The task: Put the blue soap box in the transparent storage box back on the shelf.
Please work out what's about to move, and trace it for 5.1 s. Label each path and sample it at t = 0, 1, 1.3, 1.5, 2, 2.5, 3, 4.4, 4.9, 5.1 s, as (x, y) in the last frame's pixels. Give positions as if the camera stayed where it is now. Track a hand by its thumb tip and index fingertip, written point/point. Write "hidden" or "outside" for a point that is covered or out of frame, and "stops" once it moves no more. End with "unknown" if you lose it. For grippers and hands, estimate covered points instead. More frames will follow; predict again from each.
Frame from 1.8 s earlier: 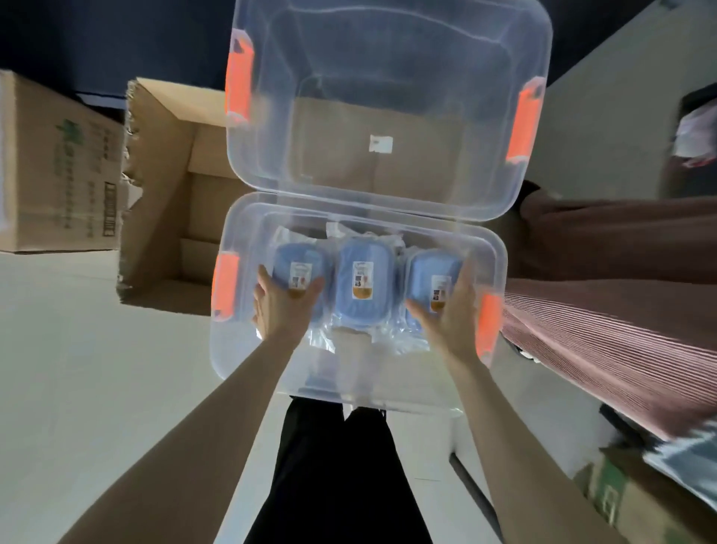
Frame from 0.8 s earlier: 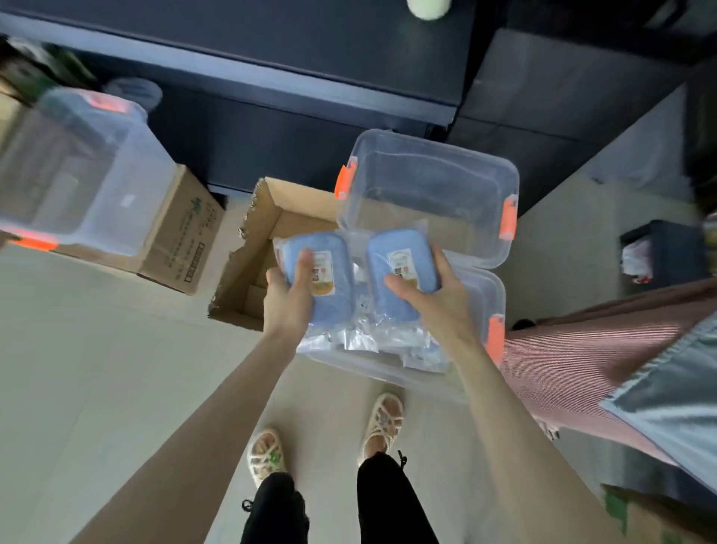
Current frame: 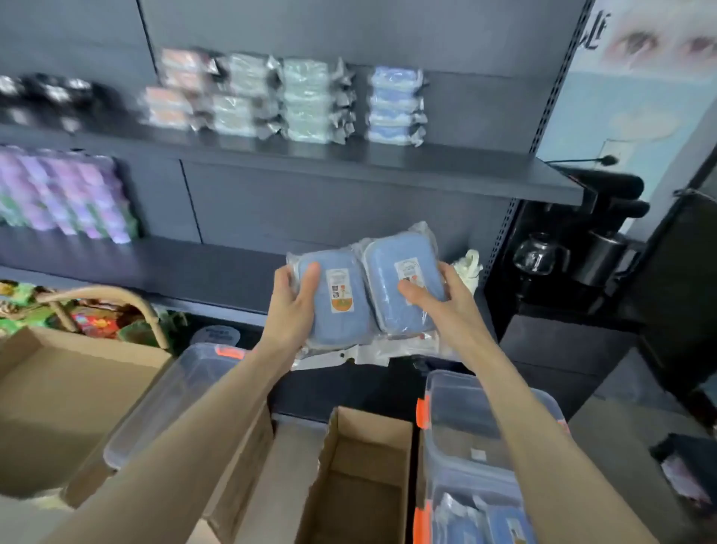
blue soap box in plastic wrap: (334, 296) (372, 128) (379, 139) (379, 144) (380, 140) (382, 139) (382, 138) stops
blue soap box in plastic wrap: (404, 282) (393, 94) (389, 107) (380, 116) (379, 111) (383, 112) stops
left hand: (313, 263)/(309, 270) (362, 117)/(352, 118) (369, 132)/(360, 136) (370, 142)/(358, 139) (373, 143)/(360, 136) (376, 139)/(363, 138) (374, 140)/(362, 134) (375, 87)/(370, 63) (430, 105)/(428, 65) (465, 181)/(464, 141)
right hand: (401, 281)/(416, 260) (395, 93)/(415, 89) (392, 97)/(406, 99) (389, 103)/(398, 107) (386, 124)/(389, 101) (391, 123)/(395, 104) (390, 122)/(393, 104) (408, 84)/(416, 61) (477, 114)/(490, 81) (509, 194)/(523, 160)

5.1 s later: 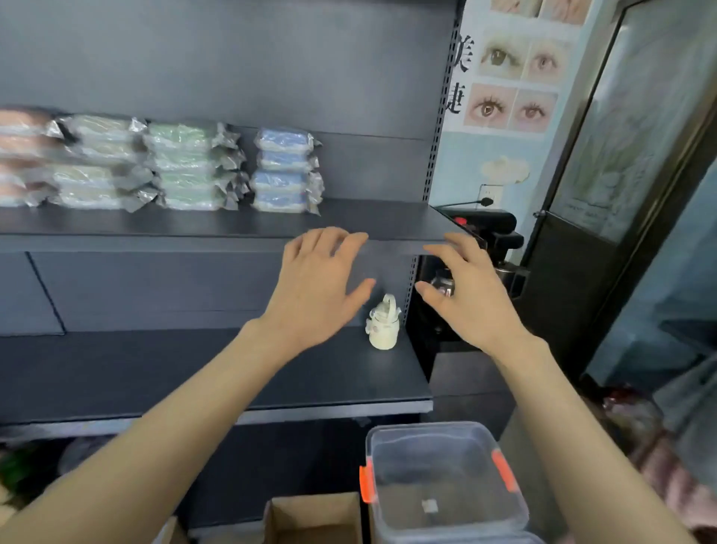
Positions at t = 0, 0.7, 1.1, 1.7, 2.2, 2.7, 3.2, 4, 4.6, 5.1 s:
blue soap box in plastic wrap: hidden outside outside outside outside outside outside (233, 270) (254, 181) (267, 174)
blue soap box in plastic wrap: hidden outside outside outside outside outside (411, 517) (283, 242) (272, 158) (279, 145)
left hand: (371, 277)/(363, 233) (486, 532)/(466, 496) outside outside outside outside outside (241, 288)/(218, 254) (247, 175)/(238, 164) (263, 184)/(252, 158)
right hand: (418, 281)/(424, 243) (531, 529)/(522, 496) outside outside outside outside (410, 524)/(427, 491) (279, 256)/(306, 231) (284, 158)/(295, 155) (283, 162)/(298, 138)

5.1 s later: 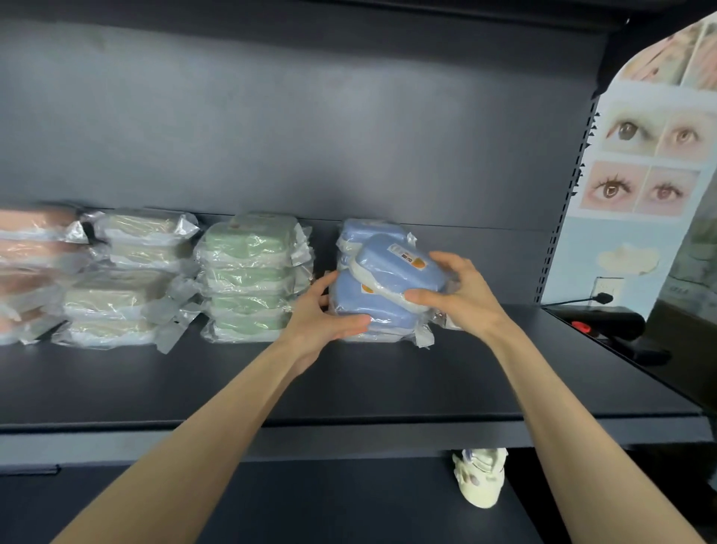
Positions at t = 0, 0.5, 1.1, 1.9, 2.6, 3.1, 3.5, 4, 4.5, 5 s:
blue soap box in plastic wrap: (370, 303) (376, 282) (375, 279) (371, 279) (371, 278) (370, 279) (375, 283) stops
blue soap box in plastic wrap: (400, 269) (383, 245) (376, 243) (371, 248) (372, 245) (370, 245) (375, 250) stops
left hand: (368, 323)/(344, 275) (369, 278)/(342, 261) (373, 279)/(344, 265) (364, 286)/(346, 269) (362, 286)/(339, 269) (354, 284)/(338, 265) (365, 284)/(342, 242) (578, 438)/(542, 343) outside outside
right hand: (404, 293)/(422, 254) (404, 257)/(412, 231) (393, 257)/(394, 227) (387, 256)/(385, 229) (389, 256)/(390, 223) (387, 254)/(392, 218) (413, 251)/(419, 214) (673, 406)/(660, 330) outside outside

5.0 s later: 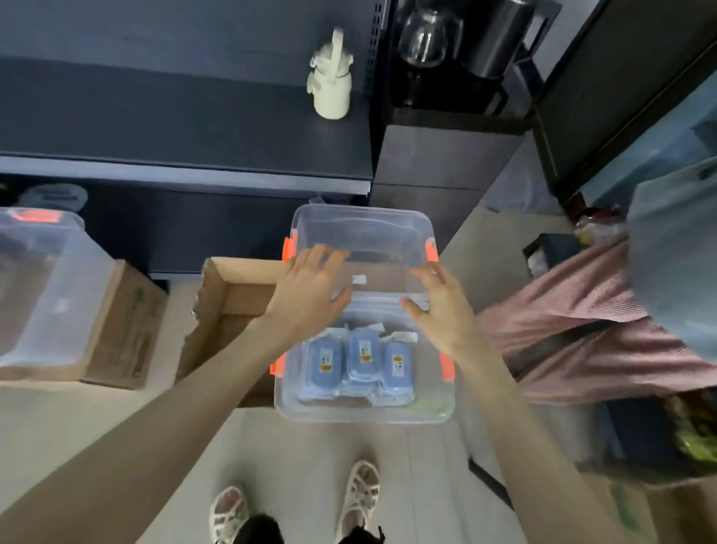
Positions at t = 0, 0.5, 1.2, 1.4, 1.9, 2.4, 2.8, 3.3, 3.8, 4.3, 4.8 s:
blue soap box in plastic wrap: (364, 354) (364, 354) (365, 352) (365, 352) (362, 345) (287, 315) (76, 233) outside outside outside outside
blue soap box in plastic wrap: (397, 368) (397, 368) (396, 366) (393, 365) (396, 354) (352, 313) (192, 238) outside outside outside outside
left hand: (348, 285)/(343, 251) (365, 341)/(350, 332) (377, 357)/(344, 352) (373, 359)/(347, 355) (370, 351)/(342, 344) (291, 318)/(270, 312) (68, 238)/(50, 223) outside outside outside outside
right hand: (404, 297)/(411, 268) (400, 347)/(405, 334) (390, 356)/(401, 357) (389, 353)/(400, 361) (394, 347)/(408, 353) (351, 306)/(392, 269) (207, 215)/(239, 187) outside outside outside outside

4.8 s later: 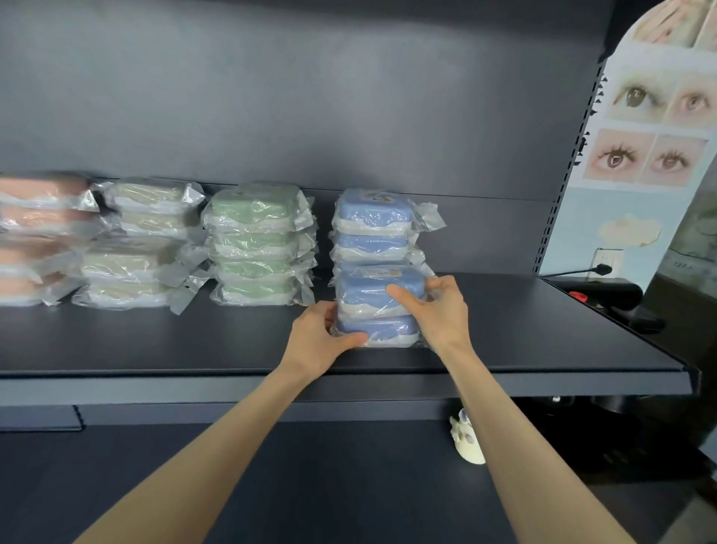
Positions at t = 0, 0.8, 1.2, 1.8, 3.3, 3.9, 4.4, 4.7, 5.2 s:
left hand: (365, 336)/(345, 310) (367, 326)/(341, 316) (364, 323)/(340, 314) (346, 301)/(329, 278) outside outside outside outside outside
right hand: (387, 285)/(418, 285) (384, 302)/(386, 269) (381, 301)/(384, 269) (394, 283)/(397, 247) outside outside outside outside outside

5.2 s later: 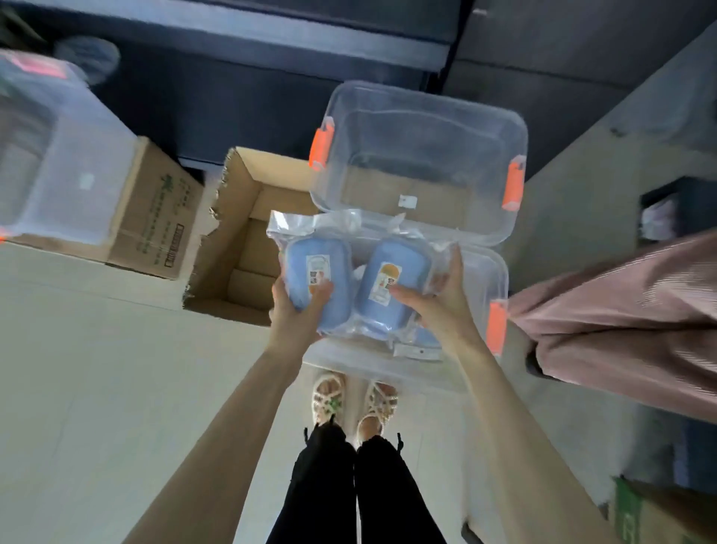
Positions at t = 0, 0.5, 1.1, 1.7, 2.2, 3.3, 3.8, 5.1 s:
blue soap box in plastic wrap: (318, 279) outside hidden hidden hidden hidden hidden hidden
blue soap box in plastic wrap: (392, 285) (133, 170) hidden hidden hidden hidden hidden hidden
left hand: (333, 279)/(303, 268) outside unknown
right hand: (389, 290)/(445, 242) (113, 176)/(249, 81) unknown

